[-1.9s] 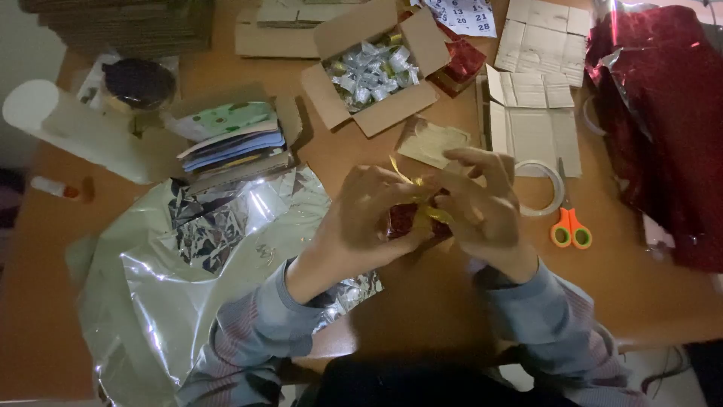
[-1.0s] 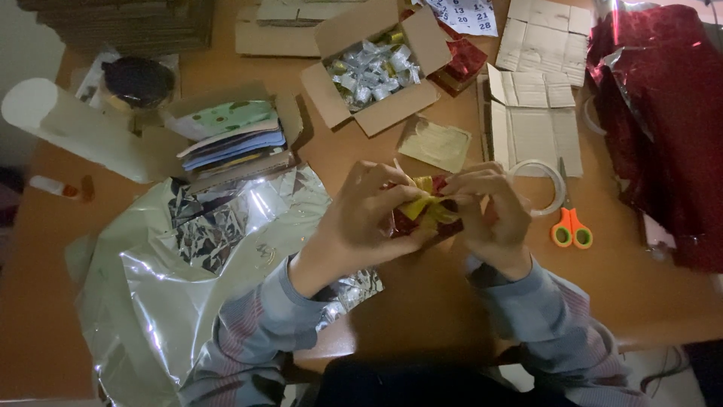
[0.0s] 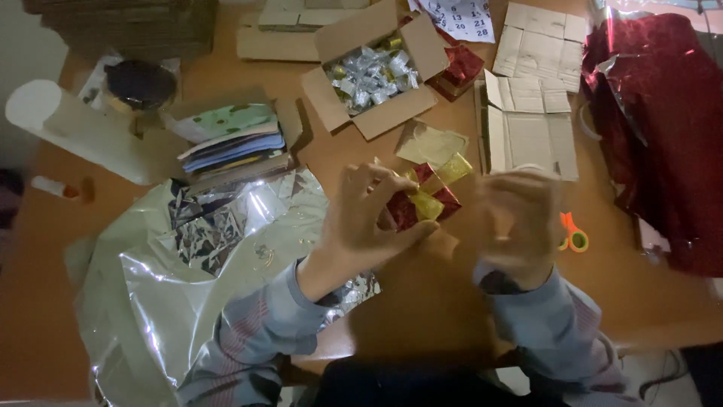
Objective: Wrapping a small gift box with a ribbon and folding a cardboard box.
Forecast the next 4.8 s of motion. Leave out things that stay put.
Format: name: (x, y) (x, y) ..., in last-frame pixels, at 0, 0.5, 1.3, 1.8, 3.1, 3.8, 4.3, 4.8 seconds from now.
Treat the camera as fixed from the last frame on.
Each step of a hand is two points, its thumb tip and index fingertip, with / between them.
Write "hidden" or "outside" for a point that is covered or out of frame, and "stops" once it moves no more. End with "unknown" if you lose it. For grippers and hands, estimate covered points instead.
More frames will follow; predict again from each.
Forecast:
small red foil-wrapped gift box: (423, 199) (416, 199) (419, 205) (413, 203) (412, 212) stops
gold ribbon: (428, 194) (420, 197) (411, 193) (407, 203) stops
left hand: (435, 230)/(408, 187) (428, 226)/(408, 189) (386, 186)/(390, 183) (408, 217)/(400, 202) (386, 214)/(380, 207) (388, 201)/(380, 205) (389, 202)/(385, 206) (388, 193)/(382, 196)
right hand: (484, 210)/(478, 193) (434, 211)/(424, 196) (429, 216)/(427, 211) (426, 214)/(422, 208) (411, 235)/(411, 213) (414, 233)/(420, 210) (425, 221)/(431, 208) (416, 232)/(427, 208)

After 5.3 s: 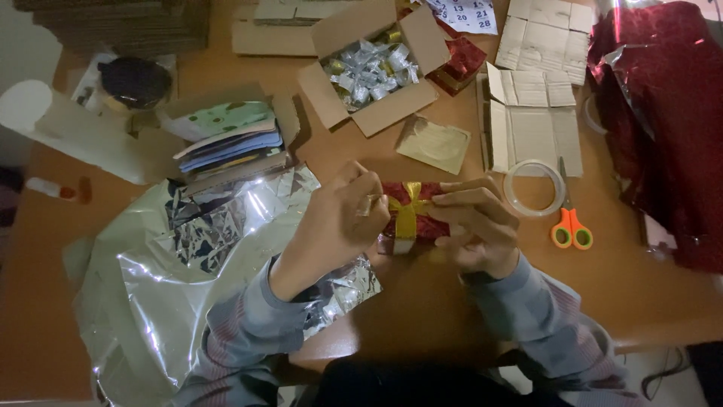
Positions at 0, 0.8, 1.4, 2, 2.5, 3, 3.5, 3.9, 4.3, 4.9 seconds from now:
left hand: (384, 207)/(378, 210) (391, 213)/(397, 208) (393, 209)/(404, 202) (391, 216)/(411, 211) (393, 215)/(406, 207) (390, 209)/(401, 200) (393, 214)/(405, 209) (390, 213)/(409, 211) (397, 221)/(410, 215) (392, 220)/(408, 218)
right hand: (432, 241)/(432, 216) (449, 234)/(434, 213) (453, 220)/(438, 211) (465, 199)/(447, 198) (445, 199)/(455, 226) (450, 199)/(459, 230) (449, 197)/(461, 227) (455, 193)/(462, 221) (458, 205)/(452, 223) (439, 210)/(431, 205)

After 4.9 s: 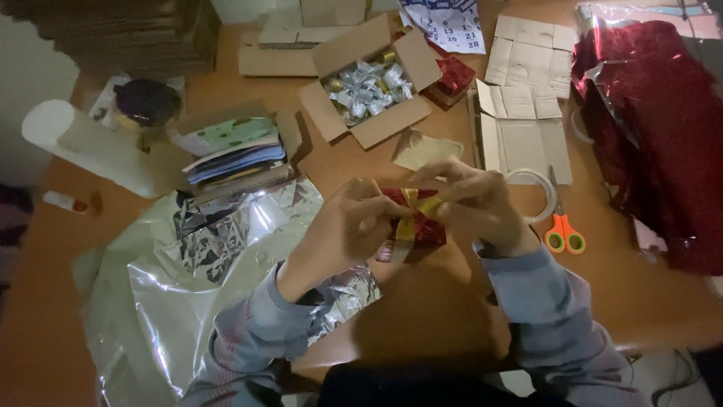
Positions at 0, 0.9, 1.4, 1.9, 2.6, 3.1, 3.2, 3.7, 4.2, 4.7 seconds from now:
left hand: (389, 222)/(403, 219) (390, 220)/(402, 217) (390, 218)/(388, 202) (381, 203)/(387, 223) (386, 205)/(386, 227) (397, 208)/(396, 224) (393, 207)/(388, 224) (393, 203)/(398, 218) (395, 213)/(398, 213) (401, 223)/(401, 223)
right hand: (432, 211)/(424, 206) (422, 195)/(426, 192) (421, 198)/(416, 202) (416, 200)/(422, 204) (418, 207)/(422, 203) (425, 198)/(425, 203) (425, 196)/(424, 205) (424, 198)/(424, 201) (428, 200)/(432, 207) (419, 205)/(417, 209)

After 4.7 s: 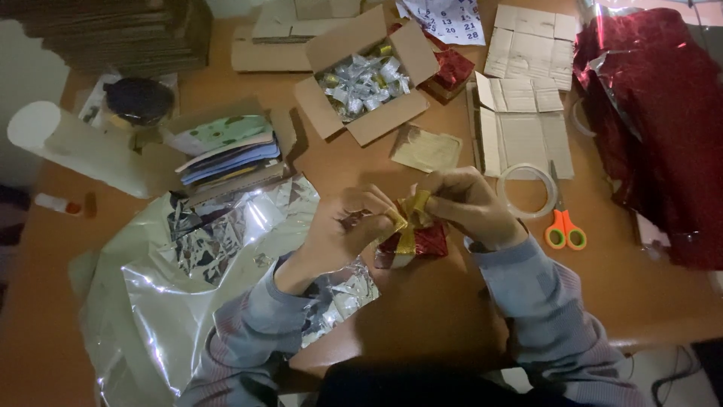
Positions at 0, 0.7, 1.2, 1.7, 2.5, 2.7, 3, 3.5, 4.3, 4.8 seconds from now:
left hand: (396, 223)/(396, 223) (405, 225)/(403, 232) (398, 222)/(401, 220) (403, 208)/(402, 204) (402, 220)/(395, 208) (402, 222)/(386, 210) (403, 235)/(392, 198) (405, 237)/(395, 215) stops
right hand: (415, 203)/(413, 208) (427, 216)/(424, 206) (433, 212)/(429, 203) (421, 199)/(425, 201) (423, 195)/(417, 193) (419, 199)/(419, 194) (413, 210)/(416, 190) (406, 214)/(403, 212) (410, 233)/(402, 215) (410, 228)/(406, 215)

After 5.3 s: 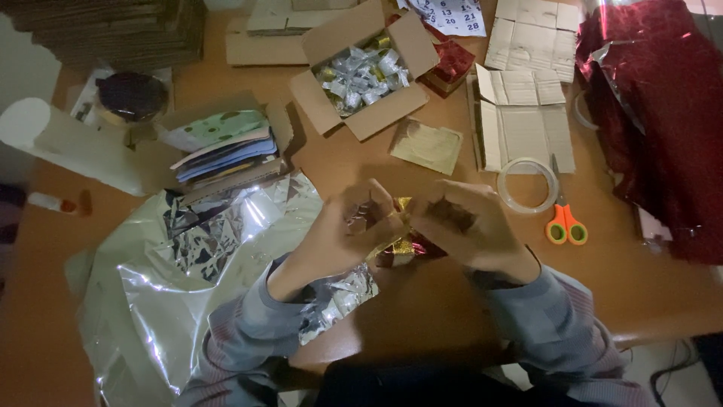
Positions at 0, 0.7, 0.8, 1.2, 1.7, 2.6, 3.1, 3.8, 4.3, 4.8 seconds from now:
left hand: (403, 224)/(395, 219) (398, 220)/(392, 212) (398, 218)/(392, 214) (401, 218)/(393, 214) (400, 216)/(385, 216) (390, 211)/(392, 196) (388, 223)/(384, 190) (394, 231)/(377, 192) (389, 245)/(384, 196) (392, 231)/(391, 204)
right hand: (411, 220)/(412, 220) (420, 202)/(417, 200) (420, 203)/(415, 200) (421, 202)/(412, 198) (415, 200)/(409, 195) (410, 210)/(409, 215) (411, 204)/(409, 207) (415, 216)/(405, 205) (411, 227)/(397, 190) (411, 226)/(395, 189)

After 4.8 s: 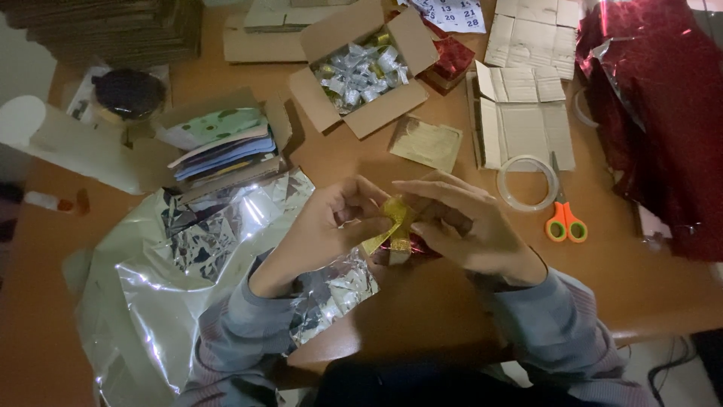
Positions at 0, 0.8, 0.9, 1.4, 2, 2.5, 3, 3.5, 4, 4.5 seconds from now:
left hand: (392, 229)/(391, 202) (395, 232)/(392, 209) (395, 230)/(392, 208) (396, 231)/(394, 213) (394, 239)/(392, 210) (398, 241)/(394, 228) (404, 237)/(393, 228) (402, 234)/(389, 224) (403, 229)/(393, 224) (399, 228)/(388, 221)
right hand: (412, 224)/(395, 187) (405, 226)/(396, 199) (404, 229)/(396, 200) (407, 218)/(400, 207) (415, 218)/(406, 216) (403, 229)/(398, 221) (406, 222)/(407, 223) (413, 207)/(416, 217) (423, 207)/(421, 207) (407, 211)/(401, 222)

